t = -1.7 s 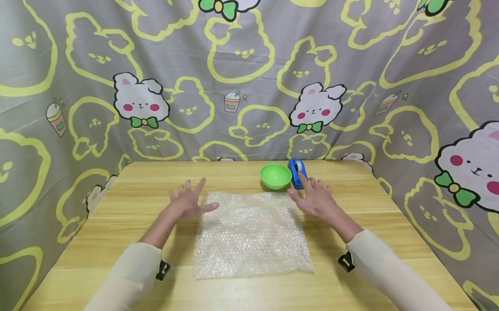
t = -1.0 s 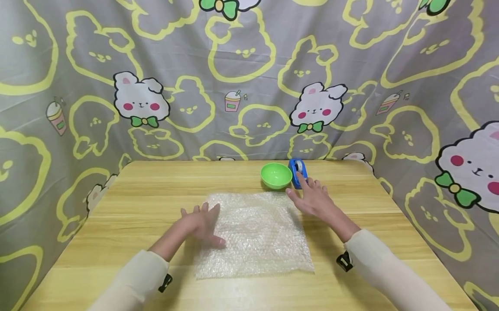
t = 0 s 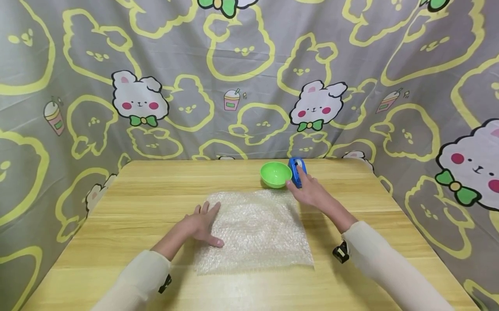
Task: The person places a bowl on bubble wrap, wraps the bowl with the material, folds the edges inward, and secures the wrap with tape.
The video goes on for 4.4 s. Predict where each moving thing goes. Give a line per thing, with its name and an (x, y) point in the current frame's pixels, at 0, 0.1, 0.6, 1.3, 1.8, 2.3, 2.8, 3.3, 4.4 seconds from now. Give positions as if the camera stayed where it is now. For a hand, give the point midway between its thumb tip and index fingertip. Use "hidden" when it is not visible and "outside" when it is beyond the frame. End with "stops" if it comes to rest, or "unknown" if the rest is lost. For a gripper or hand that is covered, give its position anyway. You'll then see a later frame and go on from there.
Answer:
green plastic bowl: (275, 175) (275, 175) (275, 175) (275, 175) (275, 174) (274, 174) (276, 174) (277, 173) (255, 197)
right hand: (294, 173) (294, 172) (293, 164) (291, 170) (290, 172) (290, 172) (292, 173) (294, 171) (270, 190)

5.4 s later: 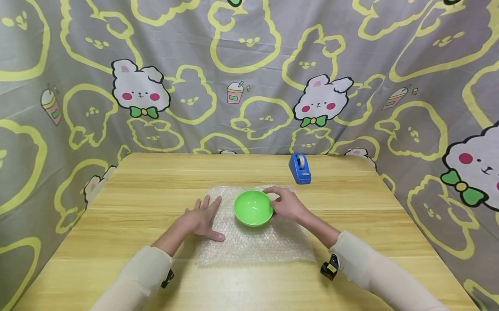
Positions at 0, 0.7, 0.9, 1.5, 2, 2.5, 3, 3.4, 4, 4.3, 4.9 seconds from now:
green plastic bowl: (253, 208) (254, 208) (254, 208) (254, 208) (255, 204) (254, 200) stops
clear bubble wrap sheet: (255, 225) (255, 225) (255, 225) (255, 225) (256, 220) (255, 216) stops
right hand: (268, 199) (266, 197) (261, 201) (257, 208) (257, 204) (257, 200) stops

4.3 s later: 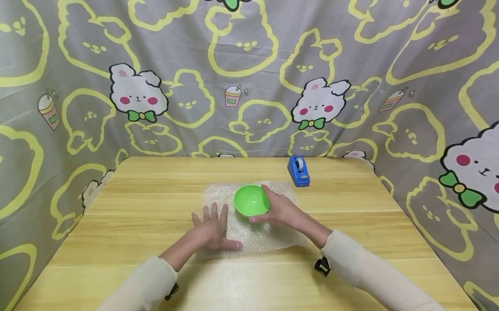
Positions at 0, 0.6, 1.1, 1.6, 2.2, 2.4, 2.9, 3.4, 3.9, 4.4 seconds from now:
left hand: (233, 226) (234, 229) (234, 230) (222, 199) (217, 189) (217, 189) (228, 182) (243, 187) (241, 196) (245, 197)

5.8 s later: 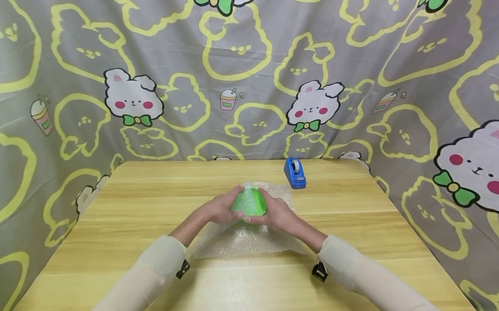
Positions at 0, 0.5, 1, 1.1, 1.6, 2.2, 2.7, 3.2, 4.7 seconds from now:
right hand: (252, 204) (253, 204) (273, 183) (280, 183) (285, 189) (271, 189) (263, 188) (263, 189) (262, 194)

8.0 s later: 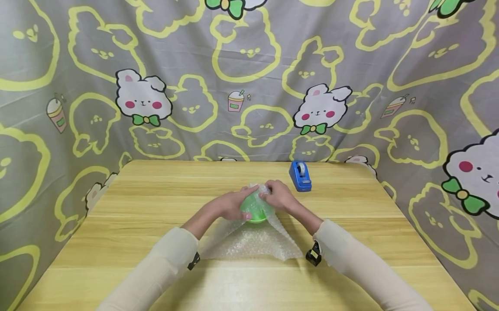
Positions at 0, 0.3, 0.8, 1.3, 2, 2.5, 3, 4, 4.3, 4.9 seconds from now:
right hand: (262, 194) (265, 191) (264, 193) (265, 191) (265, 192) (266, 198) (263, 202) (276, 223) (283, 233) (289, 240)

